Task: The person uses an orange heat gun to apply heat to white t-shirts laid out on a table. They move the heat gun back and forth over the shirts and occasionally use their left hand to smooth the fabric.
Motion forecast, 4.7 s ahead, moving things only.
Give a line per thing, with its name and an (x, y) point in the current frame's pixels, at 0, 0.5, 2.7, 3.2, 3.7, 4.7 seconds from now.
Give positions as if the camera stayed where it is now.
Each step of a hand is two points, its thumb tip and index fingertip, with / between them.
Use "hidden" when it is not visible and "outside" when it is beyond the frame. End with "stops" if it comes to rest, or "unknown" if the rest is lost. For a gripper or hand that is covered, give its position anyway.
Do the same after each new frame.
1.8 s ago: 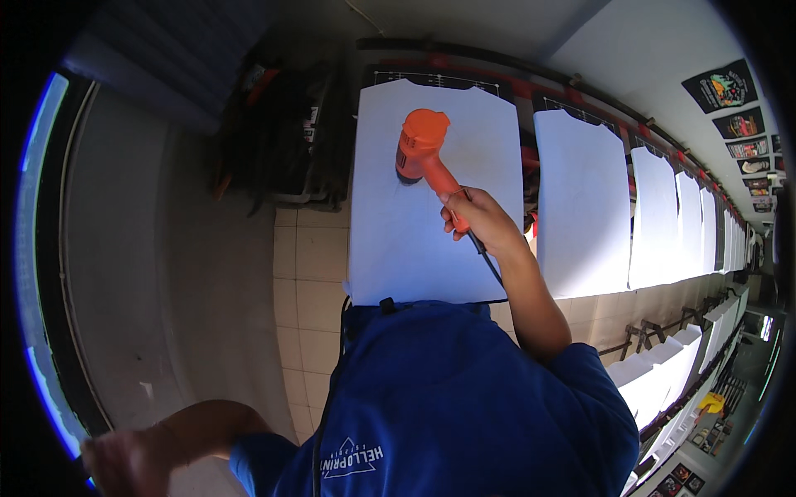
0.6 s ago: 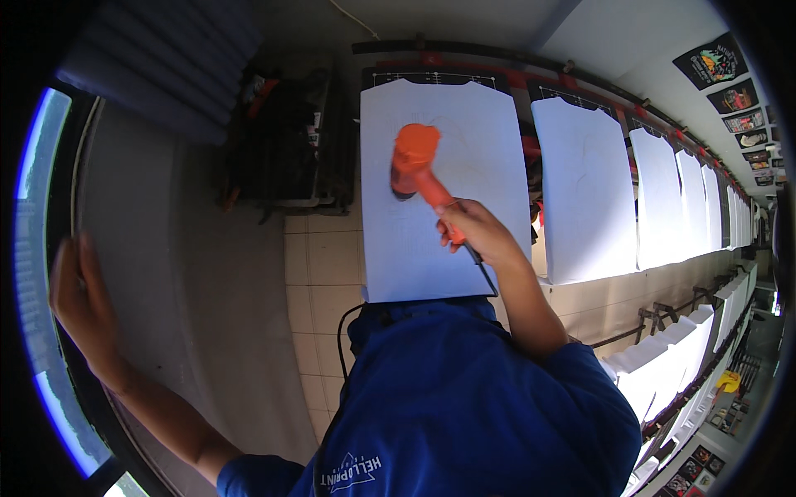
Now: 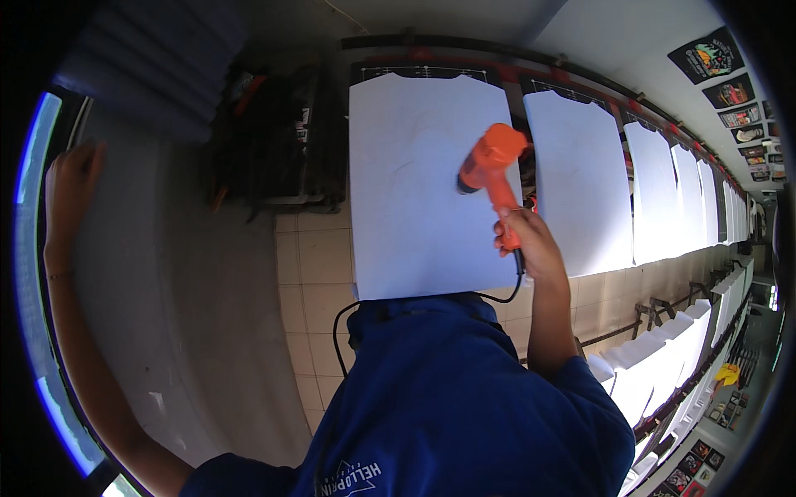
orange heat gun: (493, 170) (442, 179) (390, 229) (417, 221) (441, 201) (470, 231)
left hand: (97, 143)/(82, 166) (76, 134)/(68, 131) unknown
right hand: (505, 207)/(496, 217) (464, 222)/(456, 227) (424, 269)/(426, 273) (450, 265)/(450, 267) (467, 247)/(464, 250) (504, 268)/(501, 275)

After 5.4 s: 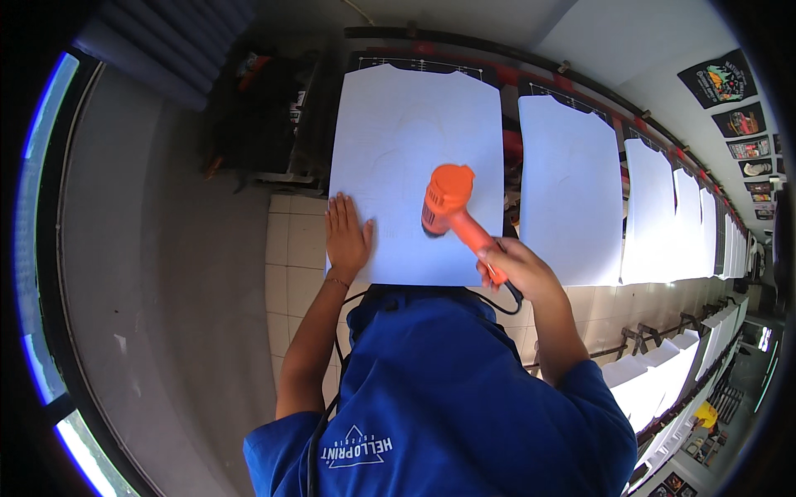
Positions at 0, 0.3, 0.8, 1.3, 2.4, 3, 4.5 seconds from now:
orange heat gun: (450, 209) (467, 211) (478, 219) (485, 190) (453, 160) (391, 142) (613, 128)
left hand: (369, 221)/(347, 197) (382, 213)/(364, 187) (381, 195)/(369, 169) (391, 204)/(385, 175) (387, 235)/(382, 203) (383, 260)/(372, 231) (509, 328)/(509, 313)
right hand: (481, 251)/(477, 257) (492, 254)/(487, 261) (501, 264)/(495, 270) (498, 234)/(491, 243) (468, 203)/(463, 213) (399, 192)/(403, 198) (624, 146)/(616, 155)

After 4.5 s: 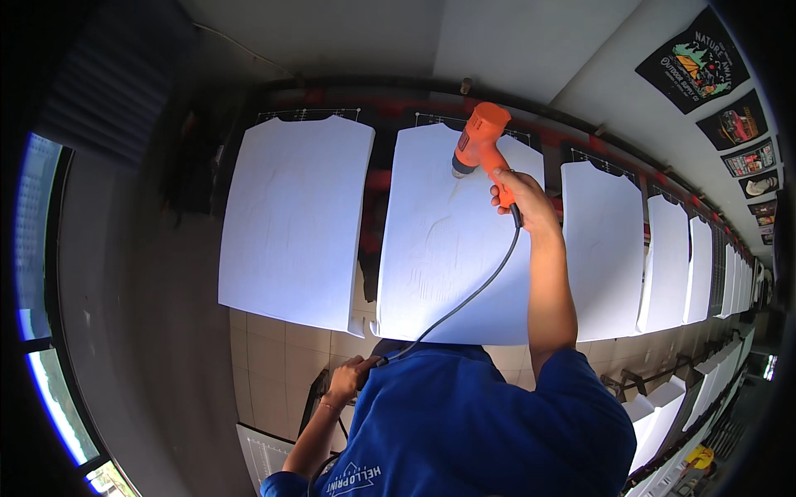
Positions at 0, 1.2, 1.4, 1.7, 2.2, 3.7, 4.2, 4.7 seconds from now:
orange heat gun: (483, 147) (448, 157) (437, 146) (438, 133) (435, 169) (497, 153) (521, 179) (516, 147)
left hand: (371, 373)/(376, 358) (263, 275)/(242, 274) (281, 270)/(259, 265) (277, 273)/(255, 267) (318, 269)/(295, 257) (376, 240)/(359, 212) (374, 240)/(358, 213) unknown
right hand: (498, 168)/(493, 182) (469, 189)/(468, 199) (454, 176)/(454, 188) (449, 163)/(451, 176) (456, 206)/(456, 217) (514, 183)/(511, 192) (541, 211)/(538, 219) (527, 177)/(522, 186)

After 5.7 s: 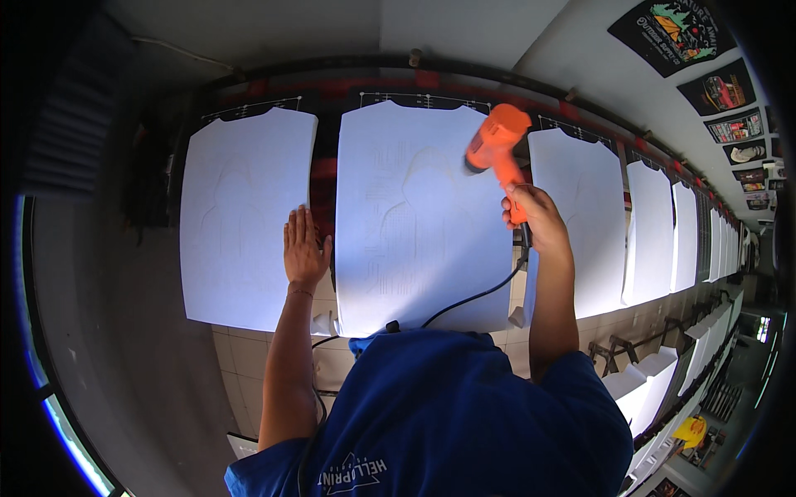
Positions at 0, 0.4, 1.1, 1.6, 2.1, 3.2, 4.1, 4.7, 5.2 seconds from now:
orange heat gun: (499, 148) (496, 160) (509, 182) (495, 197) (416, 193) (481, 198) (443, 209) (432, 217) (488, 230)
left hand: (325, 236)/(305, 209) (325, 237)/(306, 210) (325, 237)/(306, 210) (325, 237)/(306, 209) (325, 236)/(305, 211) (209, 279)/(191, 279) (333, 495)/(340, 478) (246, 403)/(218, 382) (231, 301)/(220, 296)
right hand: (512, 184)/(506, 193) (516, 198)/(510, 208) (523, 223)/(518, 233) (513, 240)/(507, 247) (435, 239)/(436, 248) (489, 240)/(486, 250) (454, 256)/(451, 262) (442, 269)/(437, 271) (497, 275)/(490, 277)

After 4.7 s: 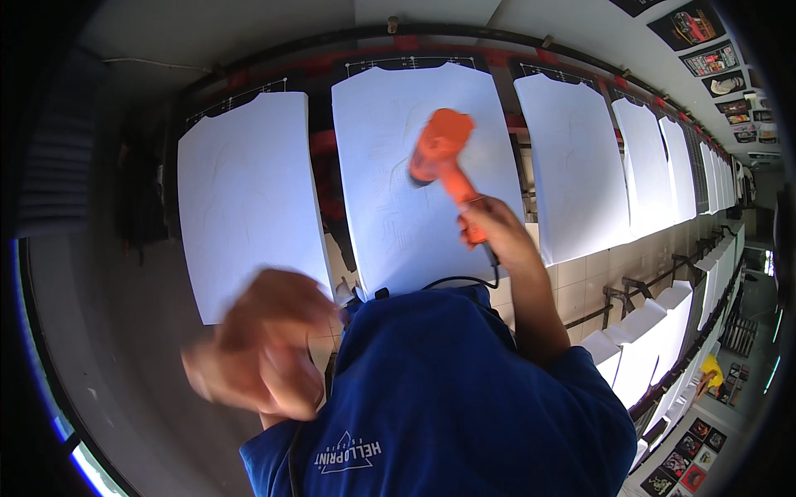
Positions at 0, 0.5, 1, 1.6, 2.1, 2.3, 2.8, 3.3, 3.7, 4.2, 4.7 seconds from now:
orange heat gun: (443, 157) (499, 163) (468, 170) (489, 173) (460, 179) (413, 193) (524, 185) (503, 189) (415, 194) (384, 212) (395, 192)
left hand: (296, 348)/(262, 315) (246, 295)/(234, 292) (379, 315)/(380, 306) (364, 306)/(373, 309) (243, 308)/(255, 303) (245, 302)/(257, 315) stops
right hand: (463, 204)/(457, 210) (516, 204)/(509, 210) (488, 213)/(482, 218) (514, 217)/(506, 221) (490, 224)/(485, 230) (449, 235)/(447, 241) (542, 227)/(535, 231) (526, 231)/(519, 236) (453, 234)/(452, 240) (429, 250)/(431, 255) (431, 238)/(433, 240)

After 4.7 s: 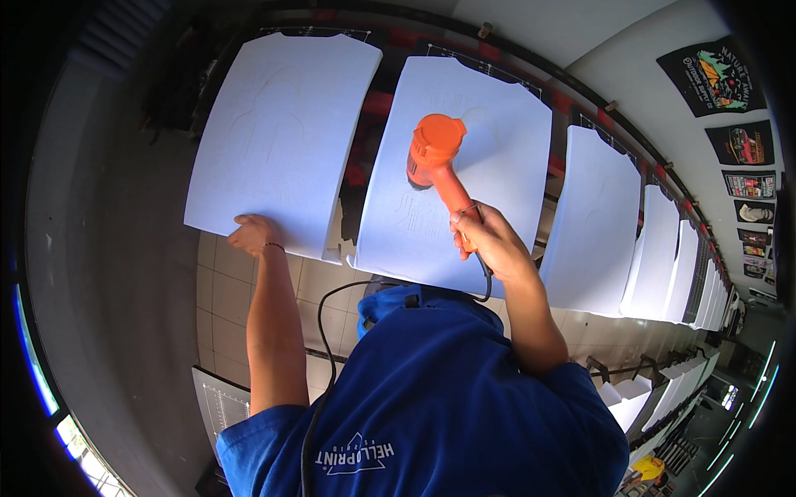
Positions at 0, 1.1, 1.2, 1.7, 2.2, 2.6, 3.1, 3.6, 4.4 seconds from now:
orange heat gun: (437, 162) (434, 207) (450, 186) (469, 196) (486, 183) (493, 200) (497, 215) (507, 230) (533, 223)
left hand: (239, 217)/(239, 235) (237, 217)/(239, 236) (238, 217)/(240, 236) (236, 219)/(239, 236) (236, 218)/(240, 236) (236, 218)/(240, 236) (234, 219)/(238, 237) (275, 203)/(244, 207) (429, 206)/(419, 174)
right hand: (453, 217)/(451, 223) (465, 257)/(461, 260) (468, 243)/(465, 246) (485, 255)/(479, 257) (497, 235)/(491, 240) (505, 253)/(498, 257) (518, 267)/(512, 272) (525, 280)/(518, 283) (537, 272)/(527, 277)

